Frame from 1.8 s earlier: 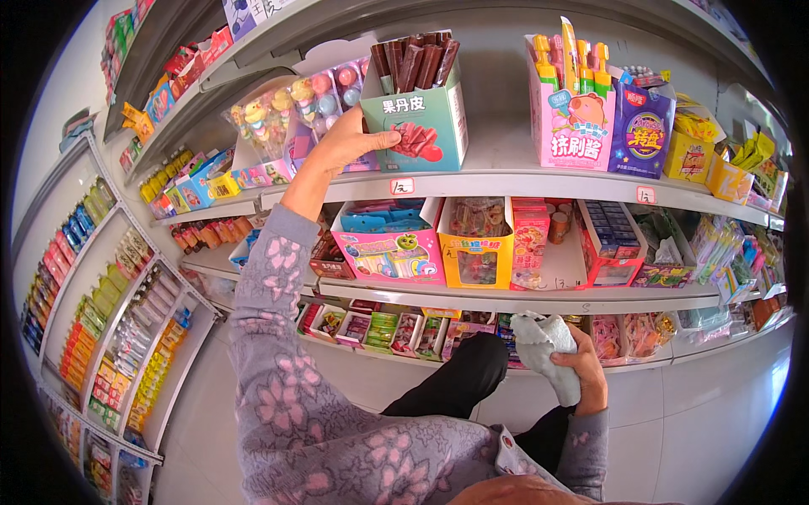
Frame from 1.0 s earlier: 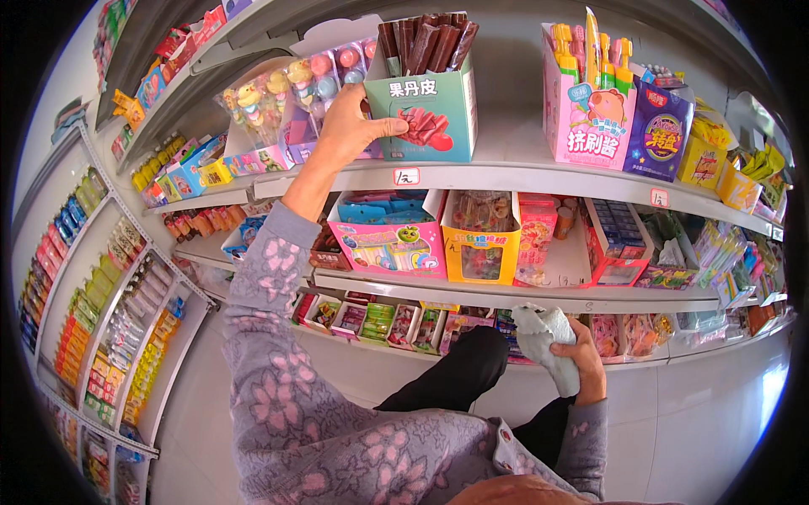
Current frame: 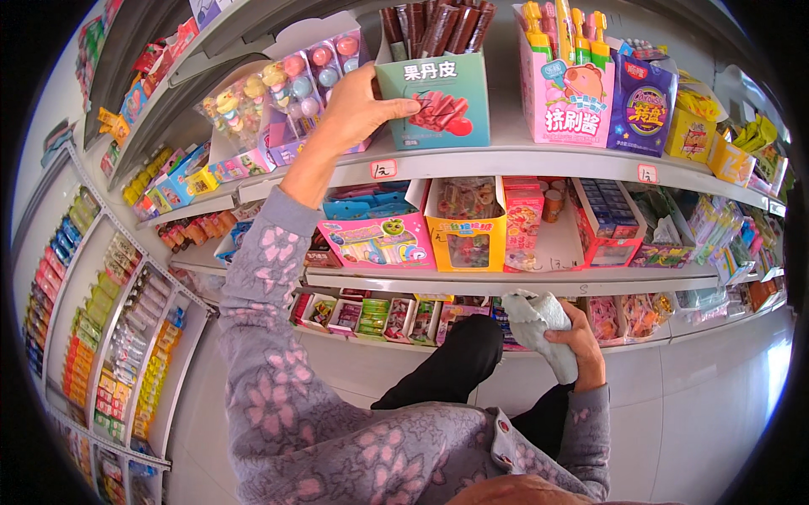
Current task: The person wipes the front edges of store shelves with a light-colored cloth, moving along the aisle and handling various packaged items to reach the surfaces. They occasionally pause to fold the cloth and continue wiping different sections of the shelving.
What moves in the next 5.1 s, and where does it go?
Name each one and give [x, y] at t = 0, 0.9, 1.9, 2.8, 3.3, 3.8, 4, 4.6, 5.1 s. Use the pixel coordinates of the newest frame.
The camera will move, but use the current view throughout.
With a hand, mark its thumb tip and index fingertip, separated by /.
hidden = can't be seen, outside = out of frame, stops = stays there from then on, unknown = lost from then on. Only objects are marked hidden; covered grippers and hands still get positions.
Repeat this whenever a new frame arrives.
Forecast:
green box of hawthorn rolls: [436, 93] [477, 89] [485, 88] [474, 78] stops
pale green cloth: [540, 327] [538, 328] [534, 331] [569, 312] [453, 131] [437, 78] [478, 115] [493, 110] [483, 124]
left hand: [417, 109]/[399, 81] [476, 104]/[432, 63] [476, 137]/[432, 113] [523, 339]/[525, 327] [515, 363]/[517, 353] [524, 366]/[529, 354] [525, 368]/[532, 354] [523, 358]/[529, 348] [525, 359]/[528, 346]
right hand: [545, 339]/[543, 307] [543, 341]/[540, 306] [537, 339]/[536, 311] [571, 315]/[584, 293] [447, 135]/[498, 85] [407, 70]/[436, 52] [424, 74]/[443, 63] [434, 91]/[445, 84] [436, 103]/[443, 93]

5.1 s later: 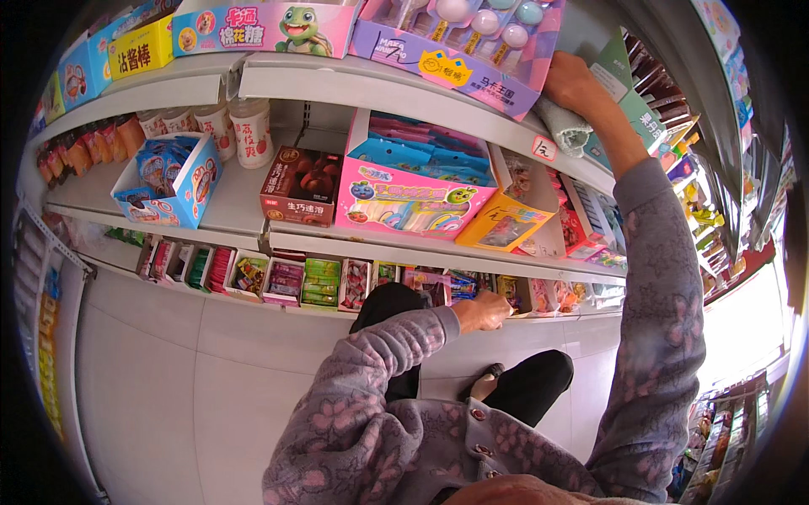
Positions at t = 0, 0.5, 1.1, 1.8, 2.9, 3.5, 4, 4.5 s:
pale green cloth: [565, 126] [558, 127] [541, 123] [540, 123] [549, 292] [534, 289] [530, 296] [514, 302]
purple box of macaron lollipops: [461, 45] [461, 45] [476, 12] [463, 10] [476, 12] [476, 11] [469, 15] [469, 15]
left hand: [497, 329]/[496, 316] [520, 306]/[518, 298] [470, 85]/[474, 63] [470, 80]/[474, 58] [477, 82]/[481, 61] [471, 82]/[471, 59] [496, 123]/[510, 102] [518, 306]/[513, 278]
right hand: [530, 81]/[531, 73] [535, 72]/[541, 69] [535, 73]/[537, 70] [540, 85]/[538, 83] [561, 292]/[546, 272] [552, 291]/[533, 279] [550, 295]/[531, 280] [514, 300]/[513, 277]

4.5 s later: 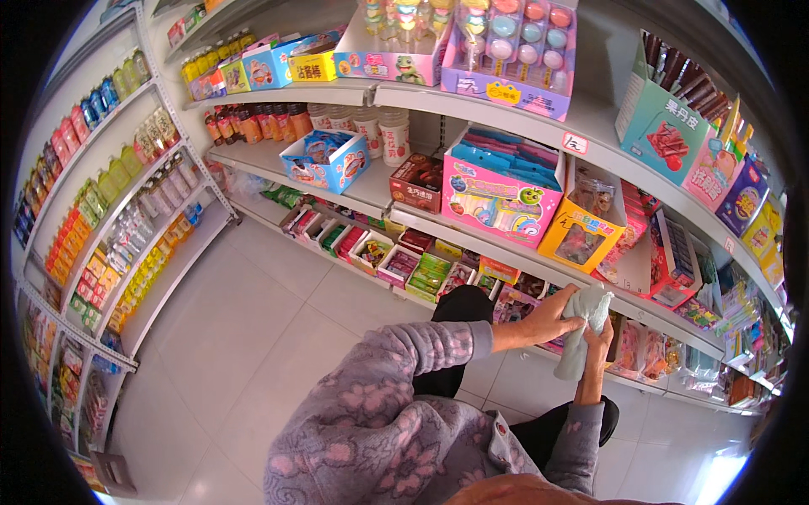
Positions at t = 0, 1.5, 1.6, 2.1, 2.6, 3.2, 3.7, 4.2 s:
pale green cloth: [583, 324] [558, 328] stops
left hand: [581, 325]/[585, 297] [392, 61]/[387, 55] [392, 61]/[386, 56] [443, 82]/[439, 67] [445, 80]/[441, 64] [464, 85]/[456, 69] [409, 66]/[400, 53] [389, 72]/[373, 57]
right hand: [584, 325]/[591, 304] [561, 332]/[566, 315] stops

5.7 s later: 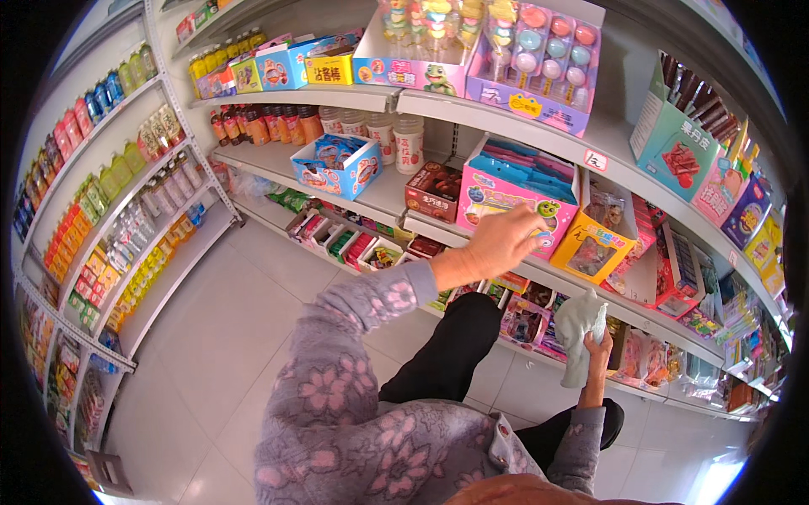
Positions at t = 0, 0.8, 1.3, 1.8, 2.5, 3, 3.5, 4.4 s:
pale green cloth: [582, 331] [590, 353] [608, 352] [557, 353] [414, 230] [483, 257] [474, 249] [542, 280]
left hand: [542, 240]/[542, 229] [592, 328]/[597, 328] [591, 365]/[596, 351] [568, 365]/[567, 353] [420, 246]/[420, 220] [462, 274]/[478, 251] [453, 259]/[479, 238] [517, 285]/[547, 275]
right hand: [587, 334]/[589, 319] [590, 347]/[600, 336] [596, 364]/[608, 355] [550, 373]/[566, 359] [532, 370]/[540, 354] [532, 372]/[538, 360] [590, 392]/[600, 385] [585, 409]/[596, 403]

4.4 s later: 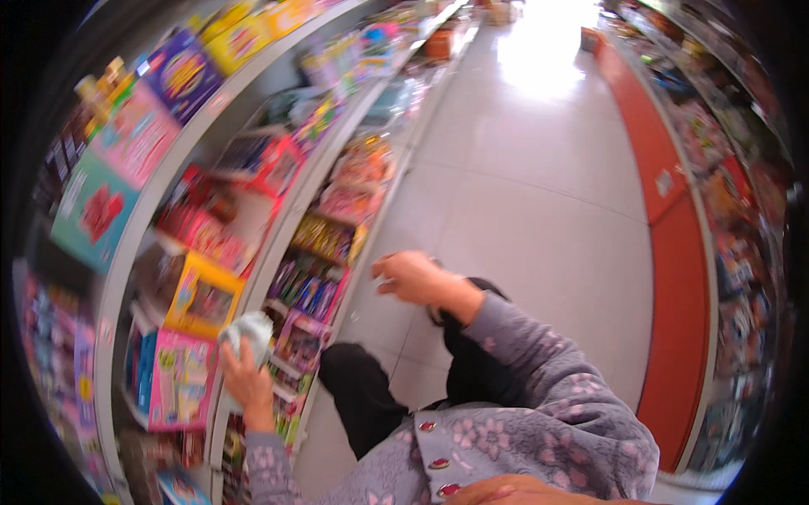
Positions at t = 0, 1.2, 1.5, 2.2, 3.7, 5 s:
pale green cloth: [248, 341] [280, 269] [282, 264] [283, 261] [300, 222] [362, 124]
left hand: [255, 365]/[241, 337] [282, 294]/[273, 259] [283, 288]/[276, 254] [287, 285]/[277, 251] [303, 242]/[298, 213] [365, 133]/[367, 119]
right hand: [383, 292]/[377, 276] [382, 253]/[381, 241] [382, 255]/[382, 243] [384, 262]/[384, 249] [386, 277]/[388, 260] [416, 265]/[420, 249]

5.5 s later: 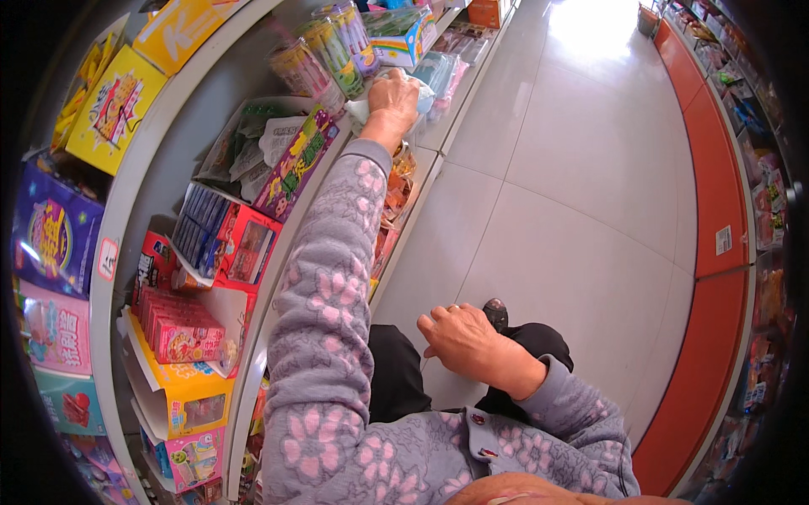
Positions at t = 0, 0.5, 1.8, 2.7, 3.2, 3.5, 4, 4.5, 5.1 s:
pale green cloth: [398, 96] [414, 158] [414, 330] [384, 347] [375, 358] [368, 357] [401, 355] [349, 354] [375, 347]
left hand: [404, 106]/[409, 88] [422, 161]/[423, 147] [410, 360]/[398, 336] [394, 360]/[360, 313] [281, 354]/[306, 323] [256, 375]/[273, 347] [336, 379]/[289, 322] [298, 359]/[292, 339] [304, 357]/[305, 328]
right hand: [429, 352]/[434, 331] [421, 337]/[430, 315] [417, 293]/[410, 286] [376, 365]/[370, 306] [417, 338]/[397, 293] [453, 311]/[422, 287] [431, 331]/[400, 301] [402, 329]/[393, 287] [429, 294]/[410, 293]

